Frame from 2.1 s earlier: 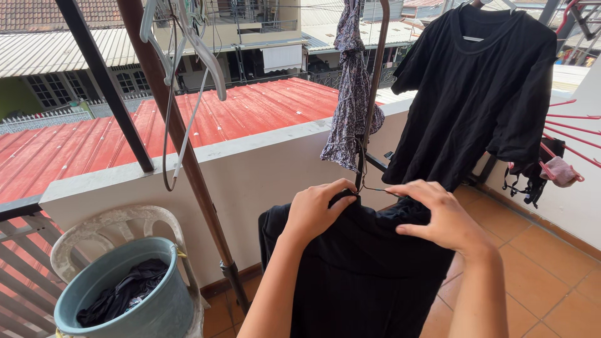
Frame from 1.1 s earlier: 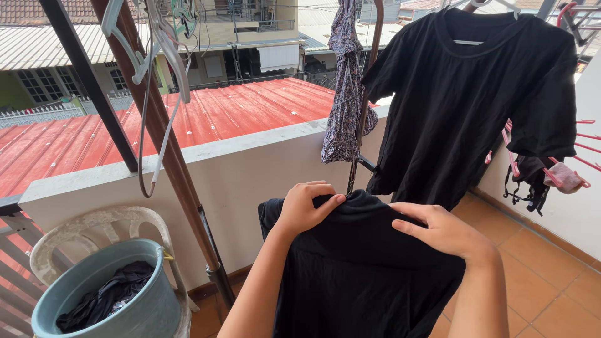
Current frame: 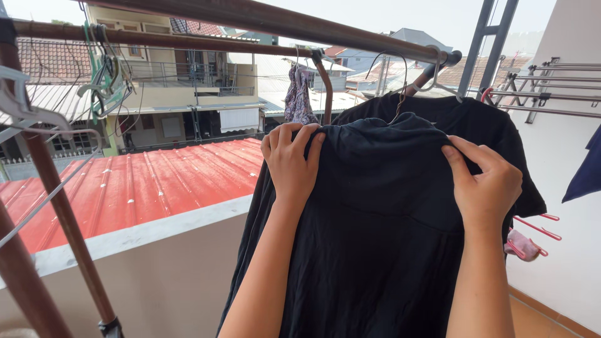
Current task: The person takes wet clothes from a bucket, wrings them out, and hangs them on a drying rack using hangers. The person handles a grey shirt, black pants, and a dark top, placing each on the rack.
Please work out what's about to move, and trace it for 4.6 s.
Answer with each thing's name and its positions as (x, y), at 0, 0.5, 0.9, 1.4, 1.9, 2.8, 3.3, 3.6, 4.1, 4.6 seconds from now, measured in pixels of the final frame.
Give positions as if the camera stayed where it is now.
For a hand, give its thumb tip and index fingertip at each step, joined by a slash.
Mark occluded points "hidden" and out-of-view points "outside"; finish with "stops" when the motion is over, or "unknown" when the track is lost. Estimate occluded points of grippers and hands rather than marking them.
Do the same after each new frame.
dark grey long-sleeved shirt: (376, 239) (400, 191) (384, 195) (390, 204) (429, 201) (429, 201) hidden hidden hidden hidden
dark wire hanger: (396, 116) (422, 63) (403, 82) (408, 91) (437, 94) hidden hidden hidden hidden hidden
left hand: (322, 134)/(315, 125) (353, 83)/(349, 77) (347, 99)/(346, 90) (352, 118)/(344, 97) (389, 221)/(378, 193) outside outside outside outside outside
right hand: (445, 146)/(456, 138) (463, 94)/(474, 87) (440, 112)/(450, 107) (439, 139)/(451, 116) (418, 245)/(425, 222) outside outside outside outside outside

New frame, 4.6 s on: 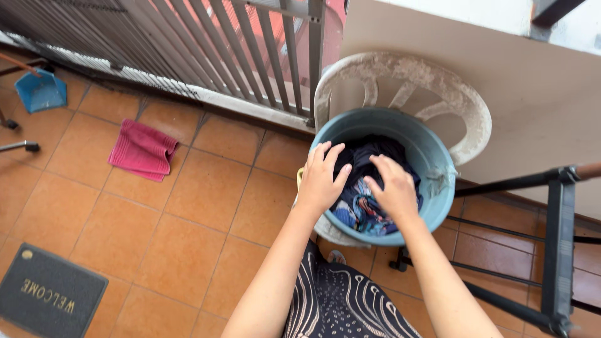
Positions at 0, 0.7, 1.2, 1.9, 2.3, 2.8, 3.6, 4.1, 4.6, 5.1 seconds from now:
black pants: (362, 158) (345, 184) (428, 152) (346, 159) (394, 150) (394, 171) (459, 185) (486, 145) (530, 228) outside
left hand: (349, 168)/(342, 145) (332, 179)/(342, 148) (368, 166)/(381, 124) (365, 105)/(363, 122) (379, 135)/(383, 76) (442, 85)/(450, 72) (447, 140)/(466, 87) outside outside outside
right hand: (367, 180)/(374, 159) (336, 176)/(339, 168) (431, 117)/(420, 106) (384, 179)/(392, 143) (428, 132)/(426, 120) (427, 157)/(467, 111) outside/(582, 125) outside outside unknown

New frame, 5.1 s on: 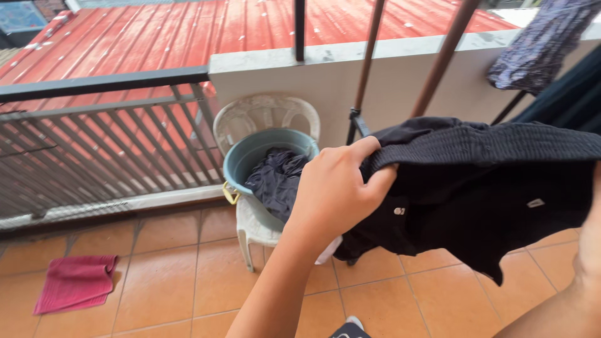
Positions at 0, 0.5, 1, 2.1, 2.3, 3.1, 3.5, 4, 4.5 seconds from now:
black pants: (460, 192) (515, 229) (488, 184) (471, 168) (473, 169) (469, 206) (484, 204) (503, 227) (479, 205)
wire hanger with white bar: hidden hidden outside outside outside outside (600, 199) (573, 188) (569, 147)
left hand: (390, 168)/(377, 152) (477, 145)/(470, 121) (463, 105)/(440, 113) (452, 107)/(432, 120) (456, 109)/(434, 119) (461, 148)/(455, 144) (489, 151)/(491, 142) (548, 170)/(548, 166) (524, 134)/(529, 133)
right hand: (568, 157)/(566, 158) outside (547, 154)/(555, 152) outside outside outside outside outside (506, 212)/(529, 208)

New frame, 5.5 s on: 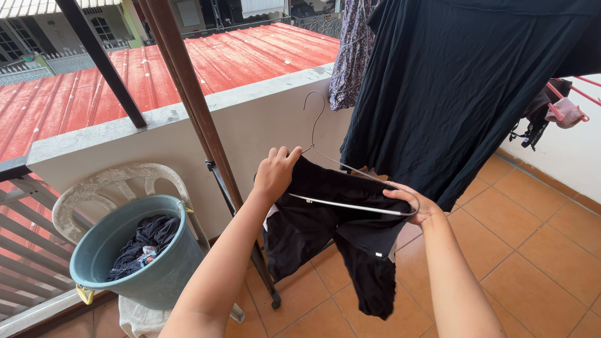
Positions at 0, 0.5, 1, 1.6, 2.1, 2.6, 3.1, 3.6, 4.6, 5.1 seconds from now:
black pants: (333, 225) (326, 213) (333, 214) (335, 212) (339, 220) (348, 238) (339, 241) (320, 223) (362, 157) (321, 102)
wire hanger with white bar: (319, 178) (323, 163) (324, 164) (326, 166) (340, 179) (365, 196) (354, 191) (344, 181) (344, 76) outside
left hand: (284, 164)/(297, 149) (285, 151)/(295, 138) (287, 152)/(297, 138) (289, 153)/(300, 139) (316, 167)/(323, 159) (353, 194)/(341, 199) (342, 189)/(331, 195) (327, 173)/(316, 163) (310, 116)/(308, 80) (287, 18)/(282, 5)
right hand: (385, 189)/(376, 184) (411, 190)/(393, 174) (426, 189)/(408, 179) (418, 191)/(406, 181) (410, 201)/(414, 196) (410, 196)/(413, 190) (390, 181)/(392, 184) (371, 195)/(370, 196) (386, 101)/(393, 102) (374, 41)/(376, 28)

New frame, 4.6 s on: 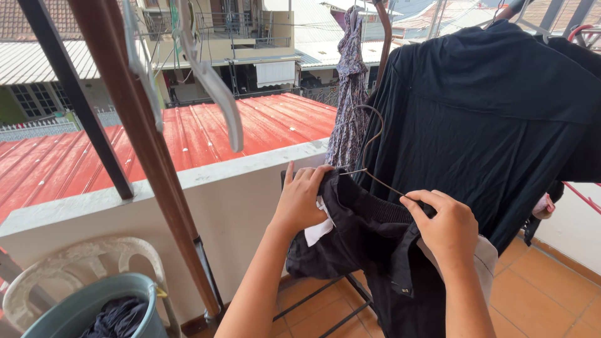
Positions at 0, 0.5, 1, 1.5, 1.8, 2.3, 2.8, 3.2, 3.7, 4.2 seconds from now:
black pants: (376, 244) (330, 180) (324, 127) (319, 120) (317, 119) (323, 122) (315, 116) (317, 118) (314, 113) (314, 113)
wire hanger with white bar: (364, 188) (343, 98) (336, 43) (322, 30) (320, 32) (321, 34) (321, 34) (321, 34) (321, 34) hidden
left hand: (321, 203)/(320, 168) (300, 107)/(296, 96) (301, 59)/(297, 41) (290, 50)/(292, 33) (289, 54)/(291, 40) (286, 120)/(266, 109) (281, 187)/(275, 190) (270, 219)/(271, 223) (294, 217)/(284, 208) (225, 318)/(220, 309)
right hand: (404, 197)/(411, 198) (385, 133)/(386, 121) (362, 63)/(366, 57) (348, 42)/(353, 37) (346, 48)/(351, 43) (362, 72)/(379, 45) (352, 174)/(358, 178) (354, 211)/(365, 219) (313, 221)/(316, 203) (250, 337)/(238, 320)

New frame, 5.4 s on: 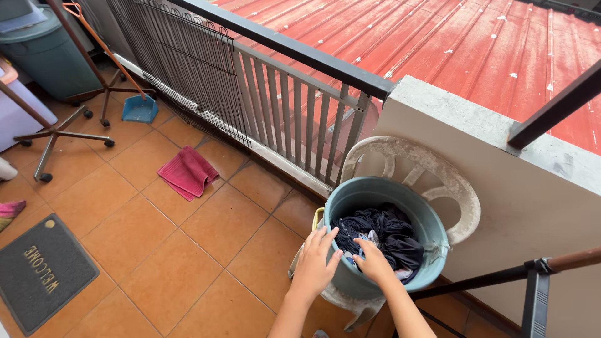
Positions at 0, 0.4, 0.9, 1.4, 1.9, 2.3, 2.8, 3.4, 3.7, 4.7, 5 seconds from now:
dark blue crinkled top: (362, 235) (350, 232) (357, 217) (441, 189) (439, 165) (438, 176) (541, 337) outside outside outside outside
left hand: (341, 251)/(335, 228) (327, 238)/(327, 219) (349, 243)/(349, 205) (398, 190)/(402, 186) (413, 143)/(428, 141) (431, 124)/(466, 110) (559, 258)/(546, 256) outside outside outside outside
right hand: (353, 256)/(354, 239) (326, 241)/(326, 237) (375, 197)/(370, 197) (540, 188)/(577, 167) (483, 209)/(478, 193) (567, 259)/(578, 271) outside outside outside unknown

